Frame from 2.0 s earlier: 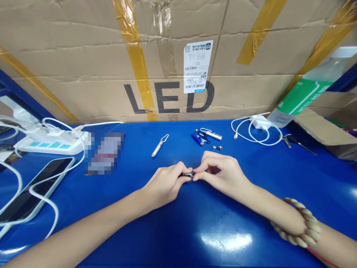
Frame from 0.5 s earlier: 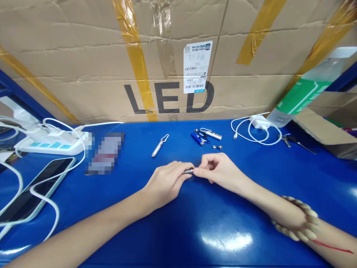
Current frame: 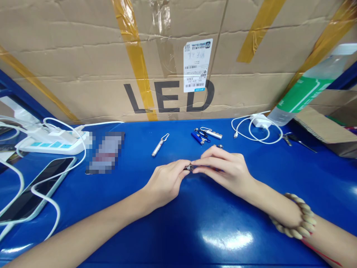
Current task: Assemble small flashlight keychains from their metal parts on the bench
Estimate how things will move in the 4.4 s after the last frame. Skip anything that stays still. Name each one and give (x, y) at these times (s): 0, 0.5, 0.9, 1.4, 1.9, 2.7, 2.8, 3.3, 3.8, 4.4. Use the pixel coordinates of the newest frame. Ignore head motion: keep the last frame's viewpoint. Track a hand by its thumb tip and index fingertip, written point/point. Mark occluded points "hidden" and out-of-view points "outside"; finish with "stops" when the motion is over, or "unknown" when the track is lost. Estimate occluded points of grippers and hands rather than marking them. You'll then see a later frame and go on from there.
black carabiner clip: (202, 136) (202, 136) (202, 136) (202, 136) (202, 136) (202, 136) (202, 136) (202, 136) (206, 142) (210, 146)
left hand: (185, 169)/(193, 169) (187, 175)/(192, 178) (188, 173)/(193, 175) (189, 174)/(189, 179) (190, 173)/(188, 177) (189, 170)/(192, 172) stops
right hand: (199, 170)/(193, 165) (197, 173)/(195, 176) (196, 173)/(197, 175) (194, 175)/(198, 179) (192, 174)/(199, 179) (193, 171)/(197, 171) (193, 172)/(197, 172) (193, 172)/(195, 171) (200, 155)/(199, 136) (204, 148)/(203, 144)

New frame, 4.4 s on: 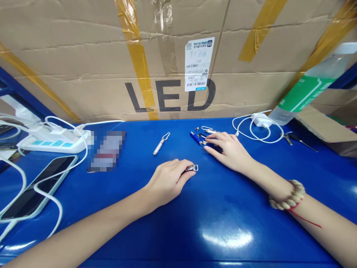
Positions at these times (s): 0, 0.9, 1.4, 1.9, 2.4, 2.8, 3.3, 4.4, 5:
black flashlight body: (188, 169) (181, 161) (179, 164) (180, 167) (186, 172) (185, 171) (185, 170) (188, 170) (178, 164)
silver flashlight end cap: (195, 168) (185, 159) (181, 161) (183, 163) (190, 170) (189, 168) (189, 168) (191, 167) (183, 160)
black carabiner clip: (211, 145) (196, 152) (190, 163) (190, 170) (192, 177) (192, 174) (195, 172) (196, 164) (191, 160)
left hand: (193, 169)/(194, 169) (184, 162)/(185, 169) (187, 165)/(182, 168) (186, 166)/(184, 170) (187, 172)/(186, 177) (186, 171)/(186, 175) (188, 171)/(187, 175) (190, 172)/(188, 177) (184, 162)/(183, 162)
right hand: (206, 147)/(204, 143) (202, 158)/(198, 156) (198, 168)/(189, 166) (195, 175)/(186, 167) (191, 179)/(193, 177) (192, 176)/(193, 173) (195, 170)/(195, 172) (198, 166)/(194, 162) (197, 161)/(190, 152)

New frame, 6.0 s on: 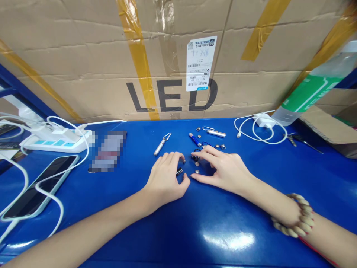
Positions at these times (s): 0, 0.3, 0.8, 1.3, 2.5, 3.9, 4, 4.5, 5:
silver flashlight end cap: hidden hidden (189, 152) (189, 152) hidden (193, 163) (192, 165) (191, 166) (192, 161)
black carabiner clip: (196, 156) (198, 156) (199, 156) (200, 158) (203, 157) (198, 162) (197, 163) (196, 166) (196, 162)
left hand: (182, 172)/(184, 163) (183, 169)/(186, 163) (184, 169)/(189, 165) (184, 169)/(189, 166) (190, 153)/(194, 142) (193, 167)/(197, 156) (194, 168)/(198, 160) (198, 169)/(197, 163) (194, 164)/(190, 160)
right hand: (193, 174)/(192, 154) (203, 158)/(196, 155) (203, 158)/(203, 159) (200, 162)/(197, 153) (201, 160)/(199, 157) (201, 166)/(192, 162) (201, 166)/(194, 165) (201, 165)/(195, 165) (199, 163)/(196, 161)

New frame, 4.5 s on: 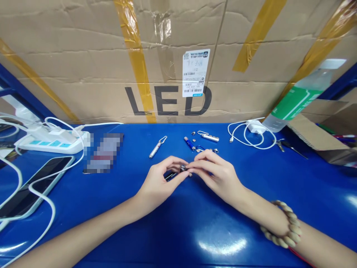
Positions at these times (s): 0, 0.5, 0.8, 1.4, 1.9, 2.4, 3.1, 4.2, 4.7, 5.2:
black carabiner clip: (187, 168) (188, 165) (190, 164) (186, 164) (185, 164) (186, 167) (185, 165) (189, 176) (190, 174) (190, 170)
left hand: (189, 171)/(189, 166) (186, 167)/(183, 163) (187, 173)/(190, 164) (181, 166)/(189, 164) (184, 166)/(185, 156) (183, 165)/(185, 170) (186, 170)/(187, 172) (180, 174)/(180, 187) (181, 175)/(180, 189) (182, 174)/(183, 188)
right hand: (192, 168)/(186, 167) (191, 166)/(187, 164) (189, 169)/(191, 163) (191, 164)/(187, 156) (192, 173)/(181, 168) (191, 172)/(180, 163) (194, 165)/(184, 157) (190, 180)/(186, 175) (190, 176)/(188, 176) (192, 173)/(187, 166)

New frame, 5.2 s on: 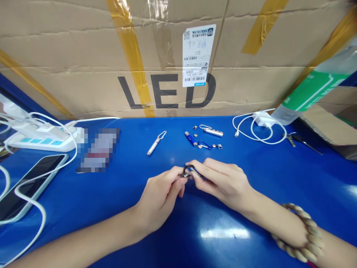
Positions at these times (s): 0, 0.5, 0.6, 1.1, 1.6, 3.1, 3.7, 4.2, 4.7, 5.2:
black flashlight body: hidden (170, 175) (170, 175) (170, 175) (170, 175) (179, 176) (177, 175) (175, 168) (177, 171) (178, 174)
silver flashlight end cap: (186, 176) (191, 180) (195, 189) (176, 159) stops
black carabiner clip: (191, 170) (191, 170) (192, 164) (199, 150) hidden hidden hidden hidden hidden hidden
silver button battery: hidden hidden (187, 164) (187, 164) (187, 164) (188, 172) (185, 172) (181, 169) (183, 169) (185, 170)
silver button battery: (191, 173) (191, 173) (191, 173) (191, 173) (191, 173) (191, 173) (191, 173) (191, 173) (192, 168) (189, 163)
left hand: (182, 175)/(183, 190) (187, 179)/(190, 198) (193, 187)/(194, 204) (176, 161)/(178, 156) (182, 172)/(170, 169) (186, 177)/(189, 170) (184, 175)/(188, 170) (177, 169)/(181, 166) (183, 172)/(183, 167) (185, 174)/(186, 169)
right hand: (194, 174)/(188, 166) (194, 174)/(187, 164) (197, 167)/(189, 158) (203, 154)/(194, 145) (195, 167)/(188, 159) (194, 172)/(191, 171) (192, 176)/(186, 173) (188, 176)/(190, 165) (192, 169)/(193, 167) (191, 164)/(189, 165)

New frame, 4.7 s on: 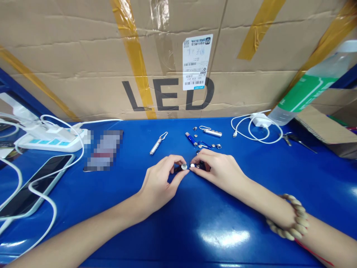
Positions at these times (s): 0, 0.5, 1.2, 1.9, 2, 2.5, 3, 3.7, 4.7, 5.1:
black flashlight body: (178, 168) (180, 171) (181, 172) (181, 175) (181, 175) (181, 176) (181, 172) (178, 169) (169, 159) (160, 154)
silver flashlight end cap: (177, 159) (177, 159) (177, 159) (177, 159) (177, 159) (177, 159) (177, 159) hidden (184, 163) (183, 162)
silver button battery: (197, 166) hidden hidden (195, 166) (195, 166) (191, 165) (193, 165) (184, 165) (171, 157) (162, 152)
left hand: (184, 169)/(185, 165) (186, 172)/(187, 167) (188, 173)/(189, 169) (188, 173)/(189, 172) (188, 174)/(189, 172) (189, 175)/(189, 172) (188, 173)/(188, 169) (183, 168)/(185, 165) (176, 158)/(179, 162) (165, 153)/(170, 161)
right hand: (193, 167)/(193, 165) (192, 162)/(190, 163) (189, 165)/(188, 166) (192, 168)/(191, 164) (192, 167)/(190, 164) (194, 165)/(189, 165) (193, 166)/(193, 166) (193, 169)/(186, 166) (192, 165)/(186, 161) (189, 174)/(179, 168)

